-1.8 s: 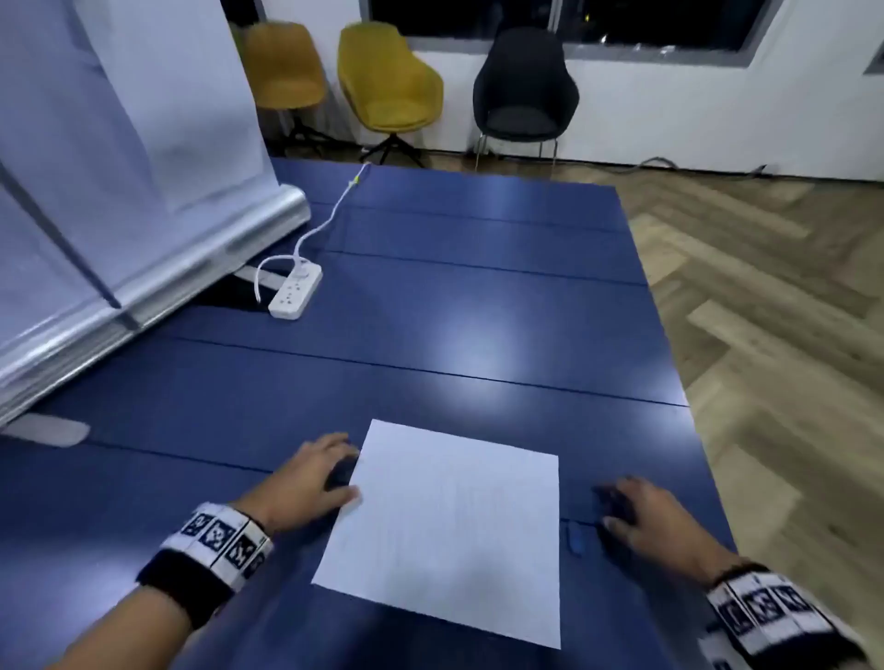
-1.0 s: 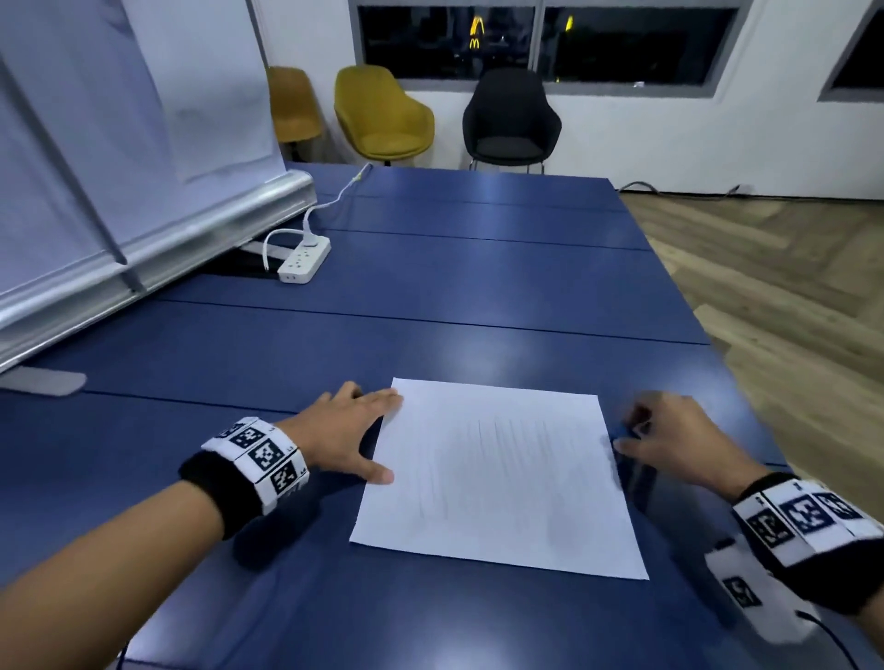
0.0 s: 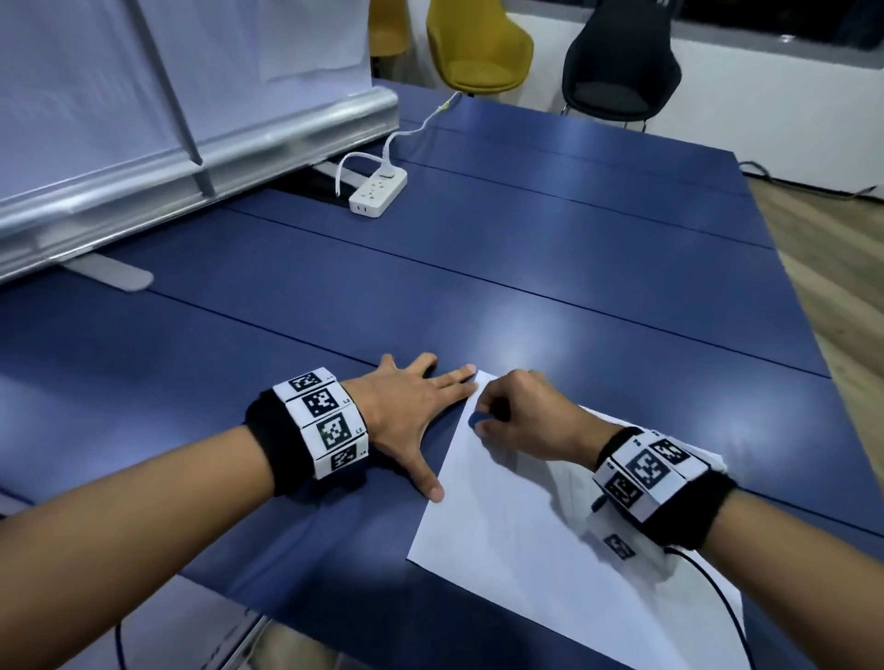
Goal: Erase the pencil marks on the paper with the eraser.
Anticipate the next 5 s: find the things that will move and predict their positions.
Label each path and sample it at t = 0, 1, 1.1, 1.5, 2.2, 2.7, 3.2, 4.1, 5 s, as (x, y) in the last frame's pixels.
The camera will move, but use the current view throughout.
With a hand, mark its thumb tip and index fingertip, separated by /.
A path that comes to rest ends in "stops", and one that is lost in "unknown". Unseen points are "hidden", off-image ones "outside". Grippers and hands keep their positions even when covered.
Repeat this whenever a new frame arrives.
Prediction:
small blue eraser: (479, 420) (472, 437) (475, 420) (458, 475) (453, 525) (458, 476) (480, 407) (475, 436) (481, 440)
left hand: (437, 501)/(476, 380) (438, 501)/(478, 383) (439, 501)/(479, 382) (438, 501)/(478, 382) (429, 514)/(478, 382) stops
right hand: (480, 421)/(487, 428) (475, 436)/(482, 444) (478, 421)/(486, 428) (460, 476)/(469, 483) (455, 527)/(459, 531) (466, 484)/(472, 488) (481, 415)/(494, 417) (478, 444)/(488, 448) (489, 449)/(490, 448)

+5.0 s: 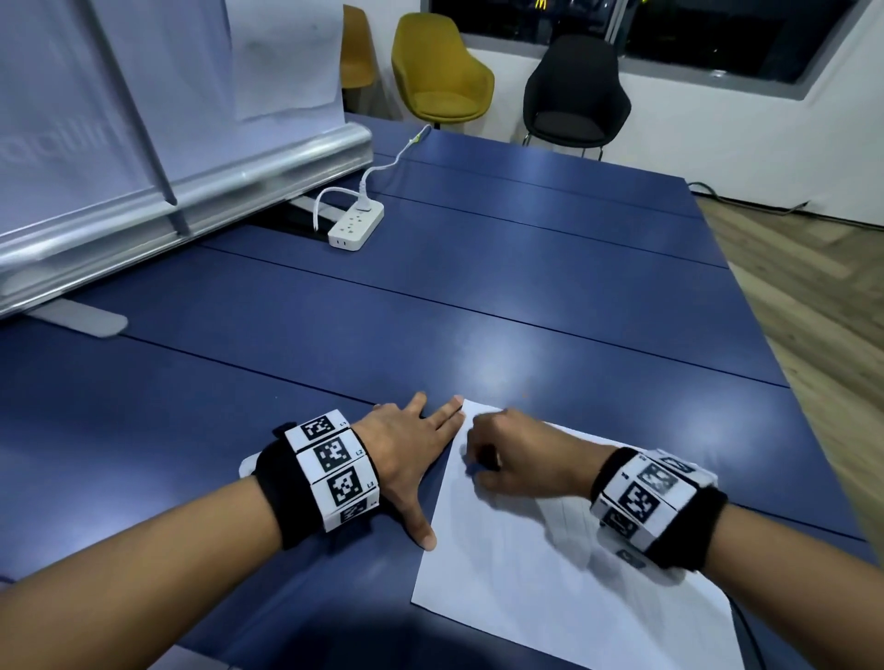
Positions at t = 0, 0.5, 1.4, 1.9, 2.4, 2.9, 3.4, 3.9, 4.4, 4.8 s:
small blue eraser: (475, 470) (480, 434) (468, 528) (473, 458) (463, 549) (472, 475) (479, 432) (477, 485) (481, 490) (476, 574)
right hand: (484, 478)/(484, 477) (487, 447)/(487, 441) (478, 537)/(479, 529) (479, 464)/(487, 468) (472, 555)/(480, 553) (478, 481)/(488, 482) (483, 436)/(494, 433) (486, 497)/(494, 491) (492, 507)/(497, 501) (482, 581)/(489, 576)

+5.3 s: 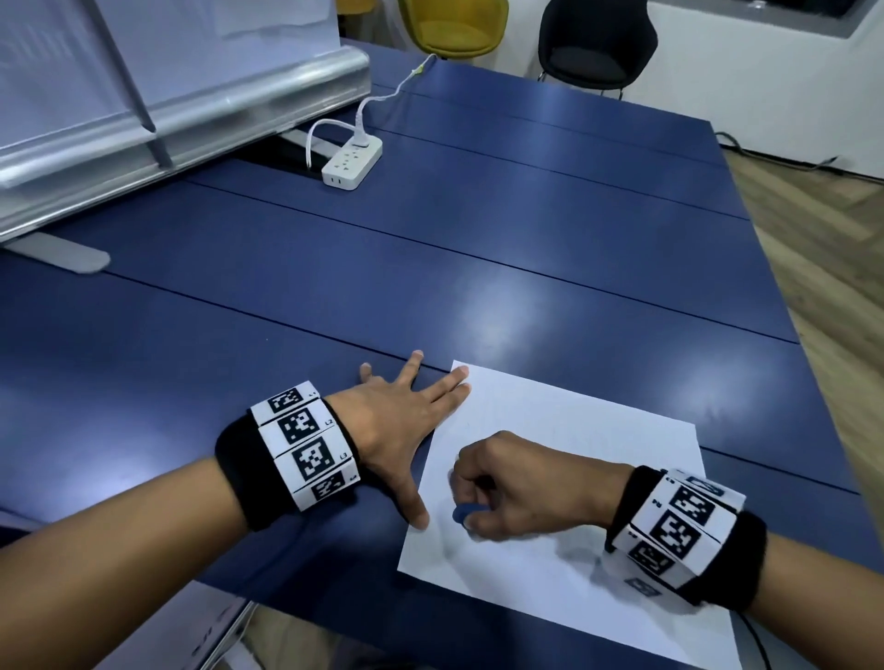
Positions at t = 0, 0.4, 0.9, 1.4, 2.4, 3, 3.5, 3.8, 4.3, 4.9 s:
small blue eraser: (467, 512) (464, 505) (463, 476) (470, 443) (481, 423) (485, 426) (480, 477) (478, 509) (477, 488) (477, 400)
right hand: (470, 519)/(478, 515) (474, 512)/(483, 507) (469, 491)/(480, 485) (480, 452)/(488, 444) (488, 428)/(501, 419) (492, 432)/(500, 427) (489, 483)/(498, 480) (484, 513)/(494, 510) (481, 497)/(495, 495) (480, 405)/(490, 406)

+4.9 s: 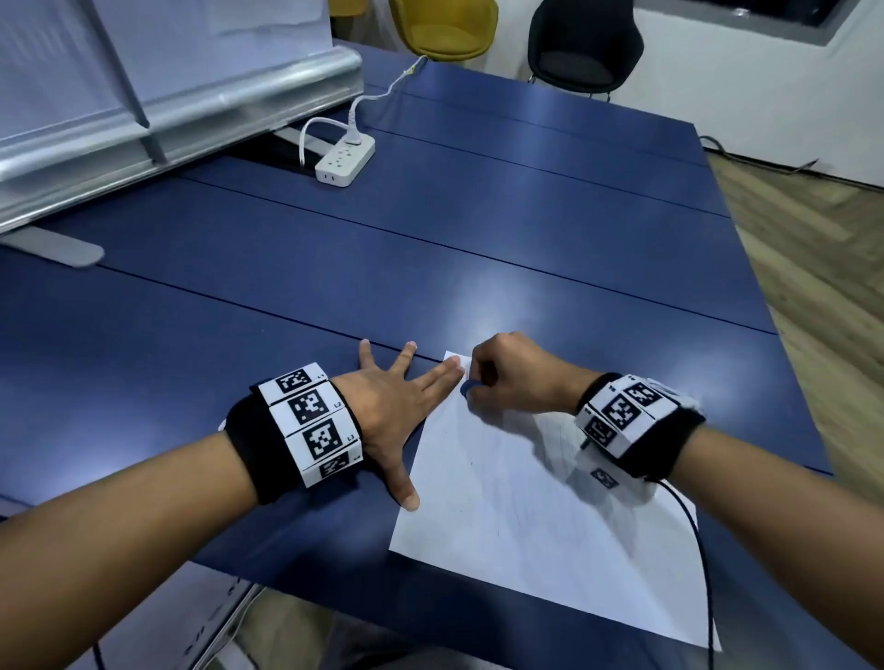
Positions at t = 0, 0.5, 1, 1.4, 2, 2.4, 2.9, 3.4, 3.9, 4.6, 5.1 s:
small blue eraser: (470, 387) (473, 416) (486, 405) (487, 394) (484, 439) (485, 510) (473, 415) (474, 404) (569, 499) (581, 508) (584, 509)
left hand: (405, 513)/(457, 370) (405, 513)/(454, 372) (405, 513)/(458, 375) (404, 511)/(466, 380) (405, 511)/(471, 382) (406, 508)/(467, 380) (402, 509)/(461, 372) (404, 507)/(453, 369) (408, 509)/(451, 369) (445, 546)/(435, 470) (446, 498)/(421, 403)
right hand: (472, 392)/(482, 393) (478, 418)/(487, 416) (493, 409)/(502, 404) (493, 404)/(501, 398) (493, 450)/(506, 451) (494, 518)/(505, 515) (478, 421)/(487, 424) (482, 412)/(487, 413) (564, 500)/(574, 498) (574, 510)/(592, 514) (571, 509)/(599, 515)

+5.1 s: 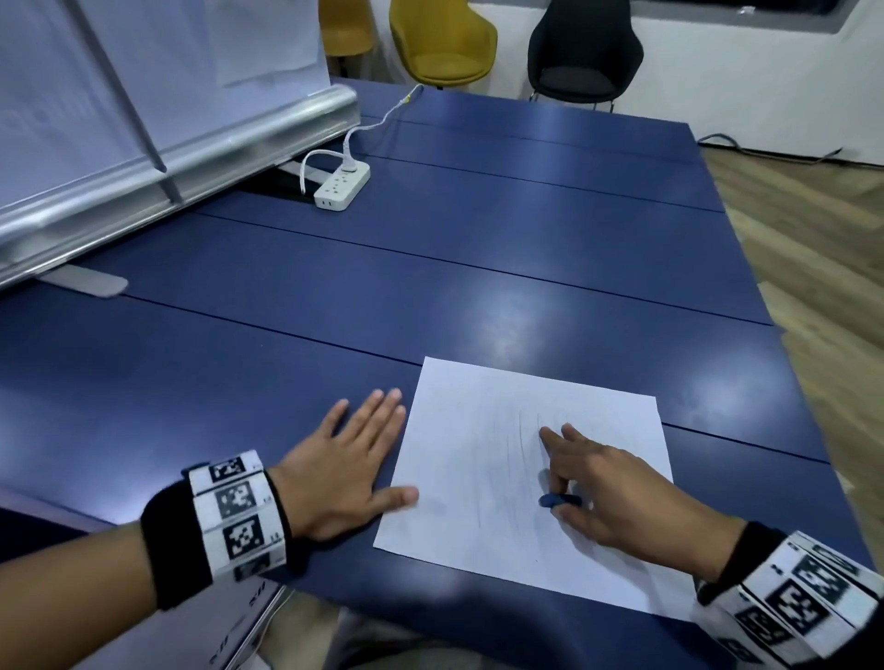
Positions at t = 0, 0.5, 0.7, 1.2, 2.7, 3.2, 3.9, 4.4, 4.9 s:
small blue eraser: (558, 500) (558, 500) (558, 501) (523, 468) (465, 398) (470, 408) (462, 487) (474, 489) (480, 481)
left hand: (420, 490)/(404, 405) (468, 464)/(464, 391) (468, 444)/(452, 376) (408, 514)/(433, 385) (406, 522)/(444, 383) stops
right hand: (546, 502)/(571, 505) (546, 501)/(569, 506) (548, 501)/(571, 507) (519, 471)/(520, 474) (470, 402)/(473, 406) (475, 413)/(482, 413) (469, 494)/(478, 494) (482, 495)/(492, 499) (489, 487)/(498, 490)

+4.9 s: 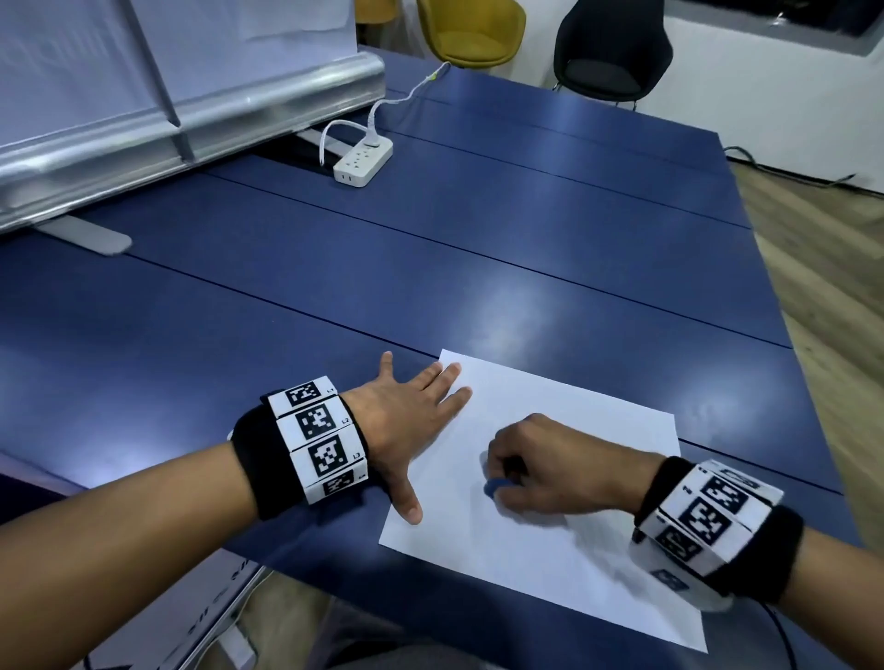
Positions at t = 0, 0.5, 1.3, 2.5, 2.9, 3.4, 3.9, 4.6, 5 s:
small blue eraser: (496, 486) (491, 418) (493, 419) (509, 416) (512, 415) (501, 473) (490, 527) (488, 466) (513, 528)
left hand: (411, 520)/(463, 383) (412, 520)/(464, 383) (412, 519)/(464, 384) (405, 516)/(484, 388) stops
right hand: (504, 493)/(514, 498) (497, 422)/(506, 426) (498, 423)/(501, 420) (515, 419)/(524, 419) (518, 421)/(526, 421) (510, 477)/(516, 480) (498, 532)/(505, 533) (497, 478)/(502, 479) (525, 531)/(532, 530)

